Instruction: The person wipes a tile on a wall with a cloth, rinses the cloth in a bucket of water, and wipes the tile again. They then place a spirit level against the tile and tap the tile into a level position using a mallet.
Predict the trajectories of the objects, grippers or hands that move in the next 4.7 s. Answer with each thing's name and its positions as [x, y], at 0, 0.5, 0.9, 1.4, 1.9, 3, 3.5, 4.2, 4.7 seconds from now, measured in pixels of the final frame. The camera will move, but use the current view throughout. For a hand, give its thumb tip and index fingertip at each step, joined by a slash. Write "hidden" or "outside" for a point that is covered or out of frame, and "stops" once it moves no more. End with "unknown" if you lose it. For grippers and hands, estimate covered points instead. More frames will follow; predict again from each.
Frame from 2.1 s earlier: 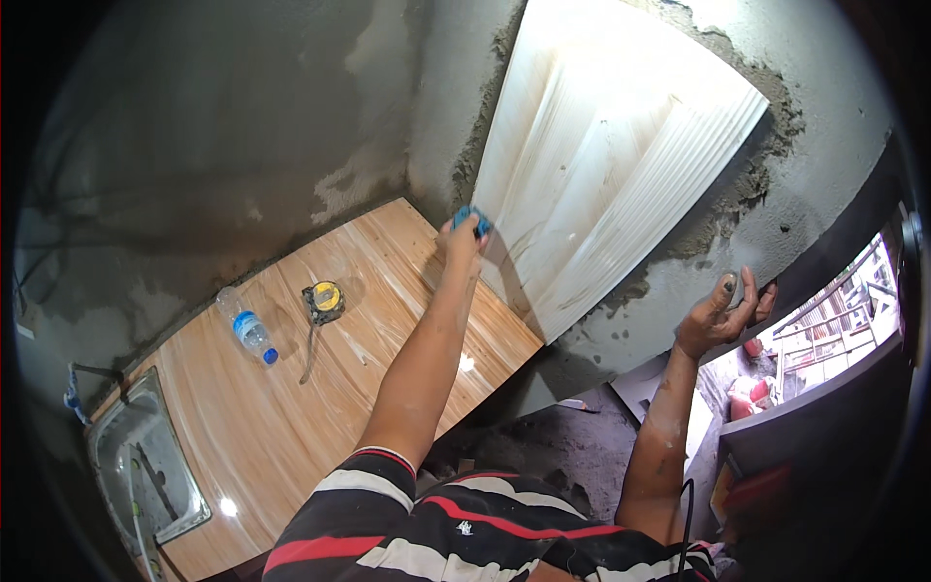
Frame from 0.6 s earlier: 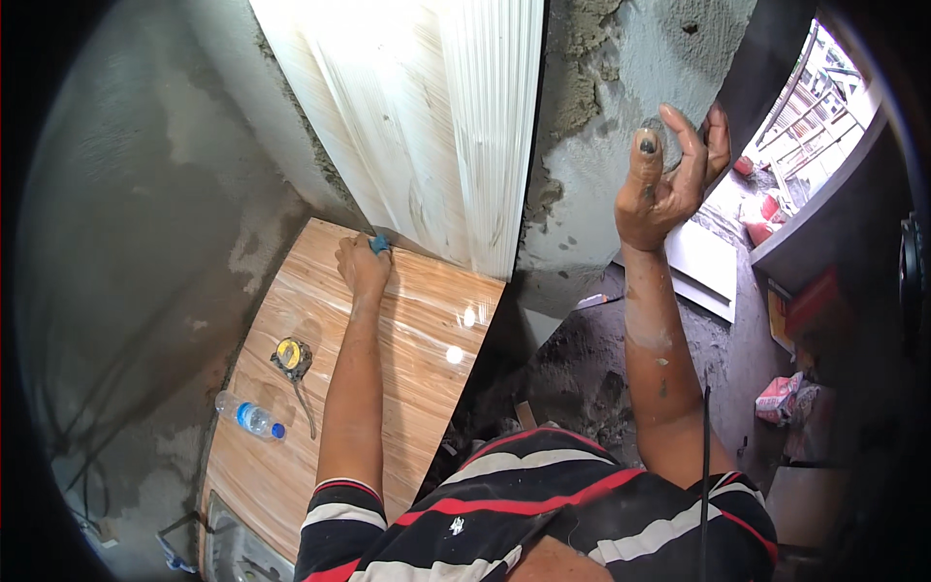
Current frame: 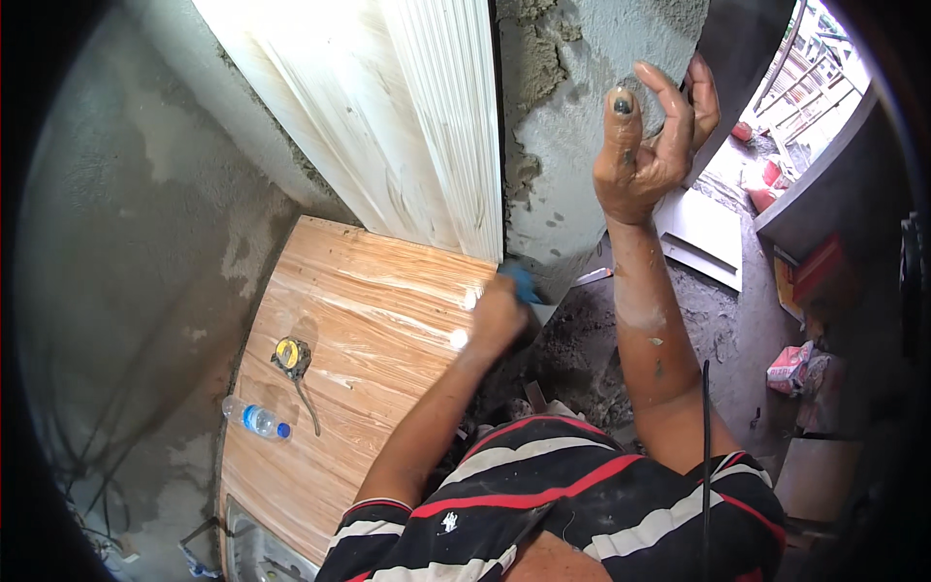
blue cloth: [516, 282] [357, 295] [529, 324] [348, 278] [401, 260] [432, 253] [485, 285] [315, 63] outside
left hand: [515, 295]/[511, 284] [369, 305]/[364, 300] [514, 334]/[510, 323] [353, 284]/[338, 260] [413, 267]/[402, 262] [419, 261]/[423, 228] [457, 287]/[489, 271] [300, 77]/[288, 53] [333, 17]/outside
right hand: [613, 96]/[644, 68] [615, 93]/[640, 69] [626, 90]/[647, 69] [626, 92]/[645, 71] [614, 94]/[642, 70] [614, 94]/[640, 70] [459, 319]/[452, 251] [645, 141]/[699, 58] [630, 82]/[669, 39]

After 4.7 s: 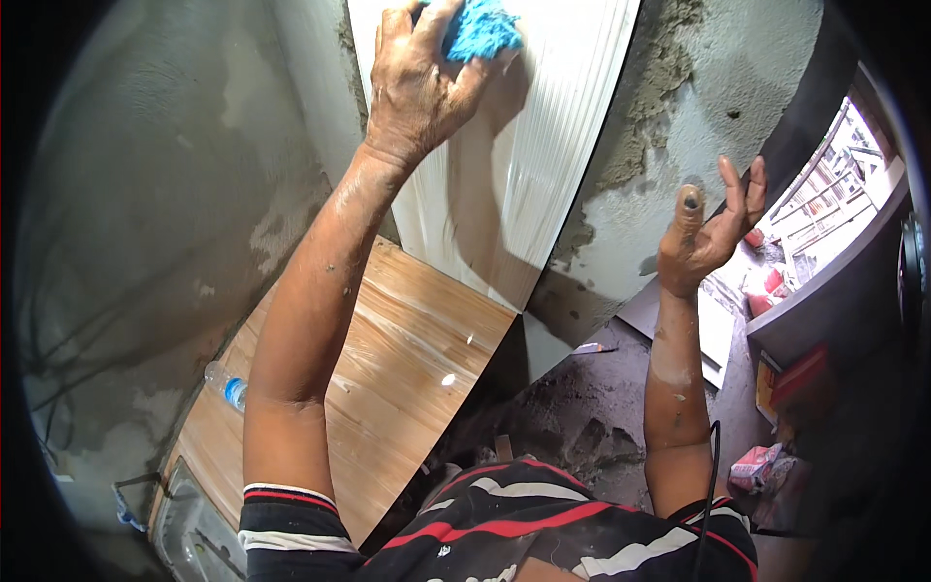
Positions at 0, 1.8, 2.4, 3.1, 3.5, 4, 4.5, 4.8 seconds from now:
blue cloth: [477, 29] [434, 371] [303, 516] [256, 526] stops
silver spirit level: [199, 554] [199, 554] [199, 554] outside [240, 576] [304, 488] [336, 405] [423, 344]
left hand: [467, 49]/[462, 7] [434, 363]/[435, 347] [290, 567]/[289, 555] outside outside [296, 567]/[301, 559] [399, 415]/[369, 378] [478, 352]/[441, 325]
right hand: [687, 188]/[722, 159] [577, 295]/[582, 258] [291, 492]/[290, 487] [242, 494]/[238, 474] [252, 540]/[254, 528] [388, 456]/[365, 440] [457, 457]/[423, 397] [518, 407]/[482, 351]

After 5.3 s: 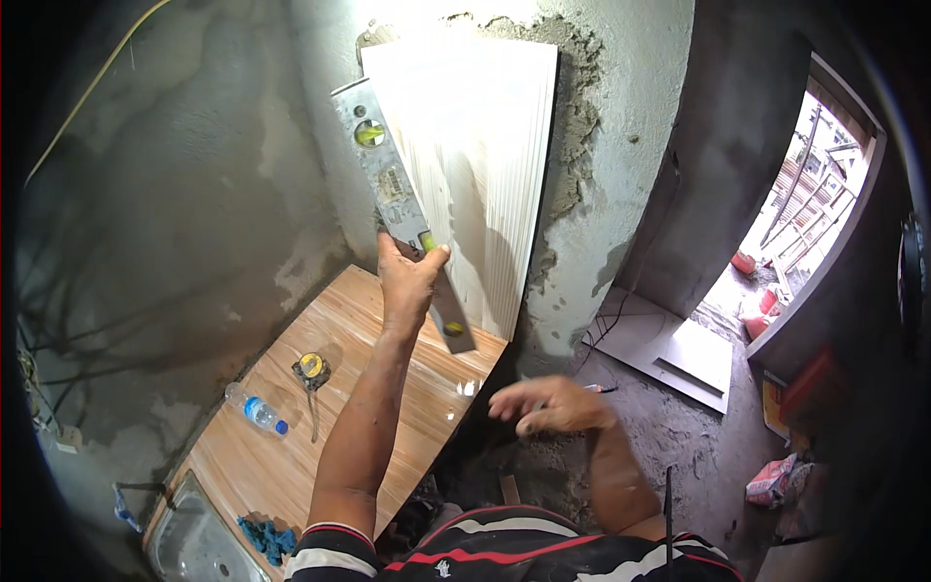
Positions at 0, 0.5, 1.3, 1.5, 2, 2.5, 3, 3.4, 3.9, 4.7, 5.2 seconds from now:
silver spirit level: [409, 228] [391, 193] [398, 182] stops
left hand: [443, 245]/[415, 225] [409, 212]/[384, 196] [414, 200]/[393, 188] stops
right hand: [518, 430]/[495, 403] [712, 202]/[707, 188] [636, 195]/[667, 172] [636, 195]/[668, 173] [618, 203]/[662, 176] [620, 205]/[662, 174] unknown

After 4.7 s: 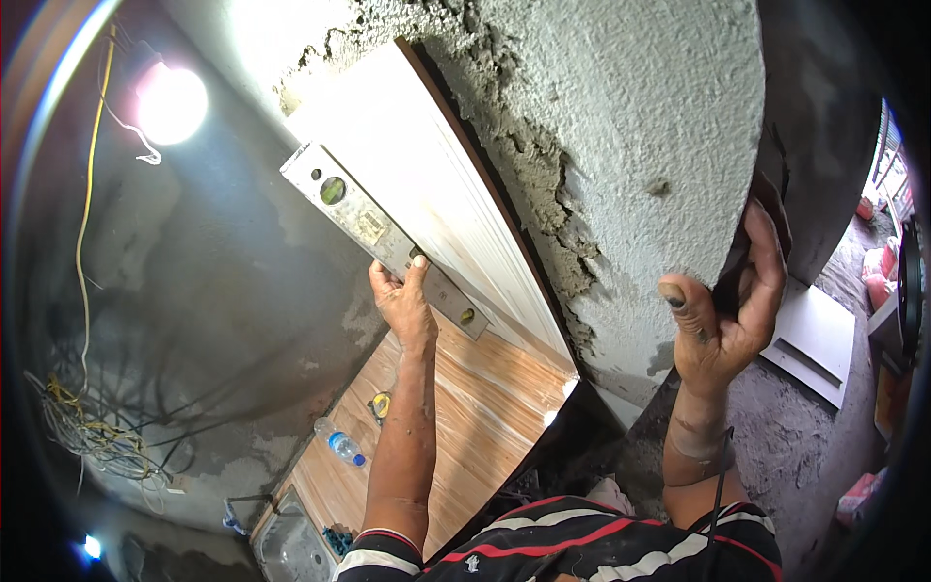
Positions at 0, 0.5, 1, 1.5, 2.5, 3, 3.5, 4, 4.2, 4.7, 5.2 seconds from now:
silver spirit level: [391, 246] [392, 246] [388, 263] [433, 419] [437, 449] [437, 449] [437, 449] hidden hidden hidden hidden
left hand: [421, 260]/[396, 249] [421, 258]/[396, 246] [422, 275]/[399, 265] [437, 399]/[432, 387] [448, 410]/[447, 403] [444, 468]/[443, 443] outside [555, 561]/[552, 561] [549, 557]/[545, 558] [577, 564]/[569, 568] outside
right hand: [657, 284]/[746, 206] [658, 286]/[747, 210] [682, 268]/[758, 201] [665, 475]/[683, 389] unknown

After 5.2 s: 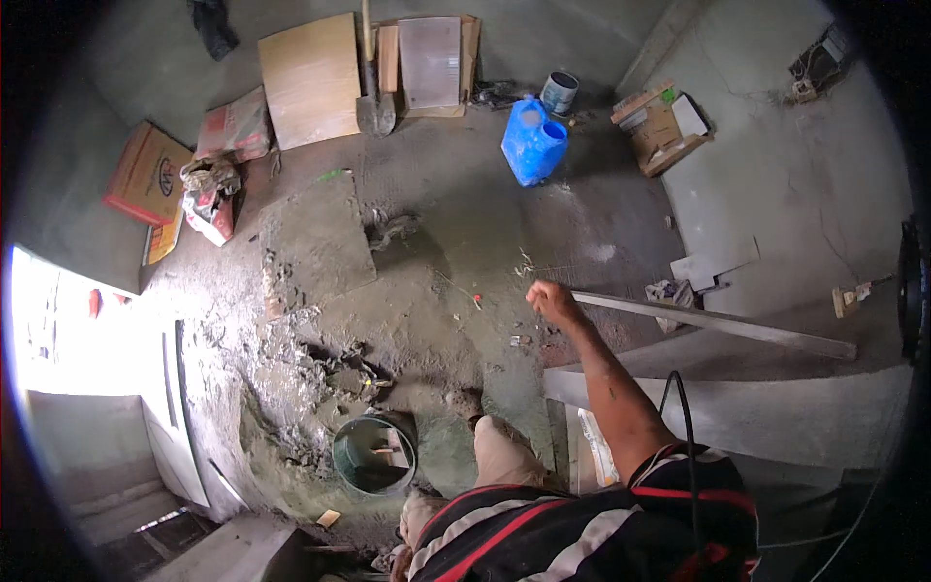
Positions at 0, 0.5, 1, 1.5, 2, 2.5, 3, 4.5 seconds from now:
left hand: [398, 542]/[404, 543] [388, 447]/[396, 450] [358, 375]/[367, 386] [361, 217]/[353, 221] [388, 175]/[380, 183] [415, 36]/[411, 38] [441, 3]/[443, 4] outside
right hand: [532, 293]/[531, 295] [576, 314]/[576, 309] [537, 248]/[540, 246] [606, 54]/[567, 54] outside [637, 34]/[647, 43] [618, 40]/[623, 49] [572, 127]/[573, 135]

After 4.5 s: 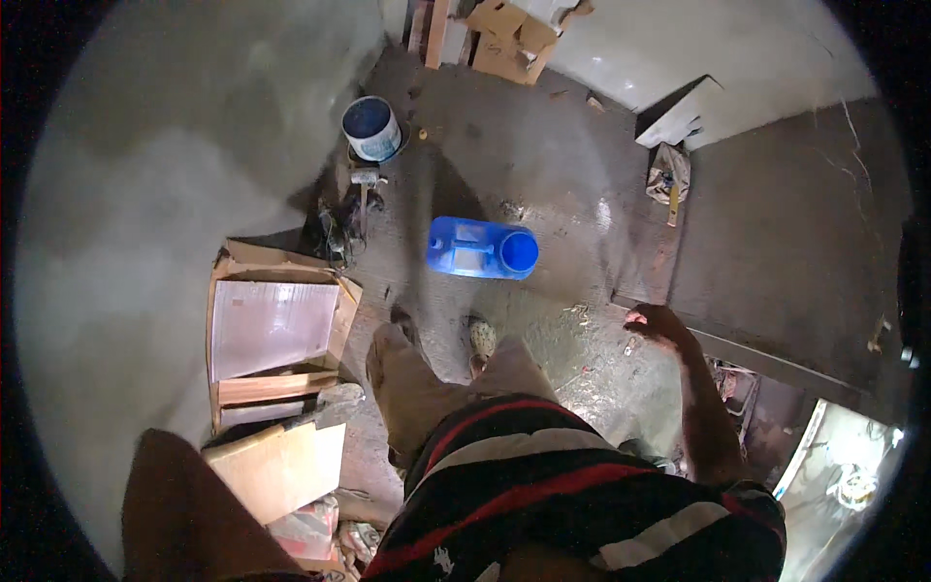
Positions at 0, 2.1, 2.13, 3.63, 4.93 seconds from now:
gray rubber mallet: [364, 189] [505, 279] [526, 297] [622, 510] [693, 517]
left hand: [139, 370]/[128, 341] [451, 300]/[454, 298] [460, 311]/[463, 308] [681, 373]/[682, 369] [744, 437]/[743, 433]
right hand: [624, 327]/[622, 319] [492, 417]/[499, 408] [499, 418]/[505, 409] [613, 505]/[599, 498] [692, 515]/[683, 512]

